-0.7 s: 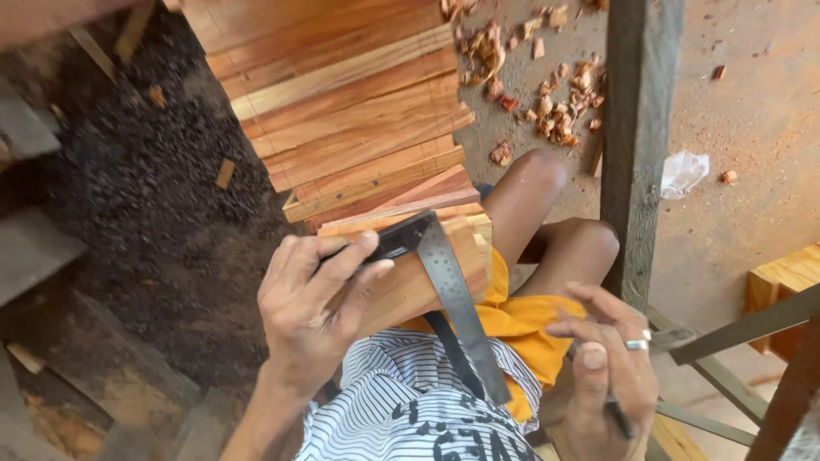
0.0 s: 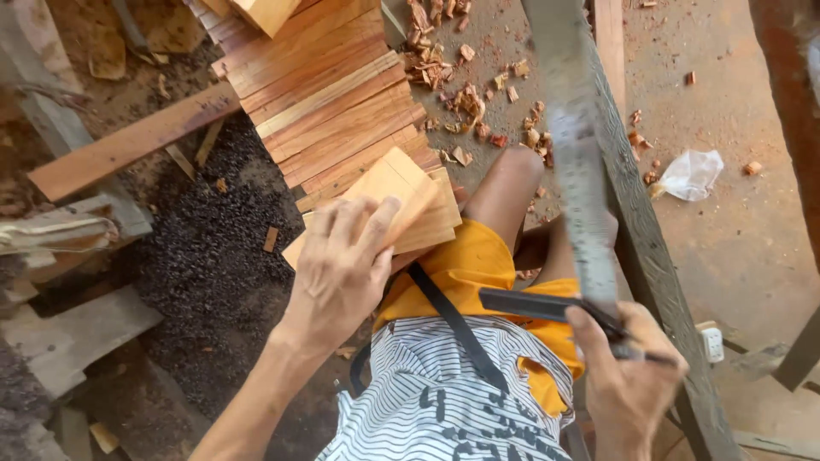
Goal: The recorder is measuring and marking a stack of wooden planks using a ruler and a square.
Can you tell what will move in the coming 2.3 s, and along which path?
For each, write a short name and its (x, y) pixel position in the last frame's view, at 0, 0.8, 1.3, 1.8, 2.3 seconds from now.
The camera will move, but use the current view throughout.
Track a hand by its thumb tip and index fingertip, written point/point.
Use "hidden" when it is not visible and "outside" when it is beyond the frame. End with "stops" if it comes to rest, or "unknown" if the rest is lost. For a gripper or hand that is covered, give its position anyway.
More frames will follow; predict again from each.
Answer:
steel try square with black handle: (580, 179) (375, 143) (393, 142) (390, 135) (389, 133)
black marking pen: (643, 356) (484, 270) stops
short pale wooden plank: (368, 206) (384, 233) stops
left hand: (389, 255)/(392, 201) (407, 289)/(428, 249) (391, 284)/(428, 246) stops
right hand: (575, 311)/(580, 299) (441, 262)/(435, 261) (443, 260)/(431, 258) (442, 258)/(427, 253) (442, 257)/(425, 250)

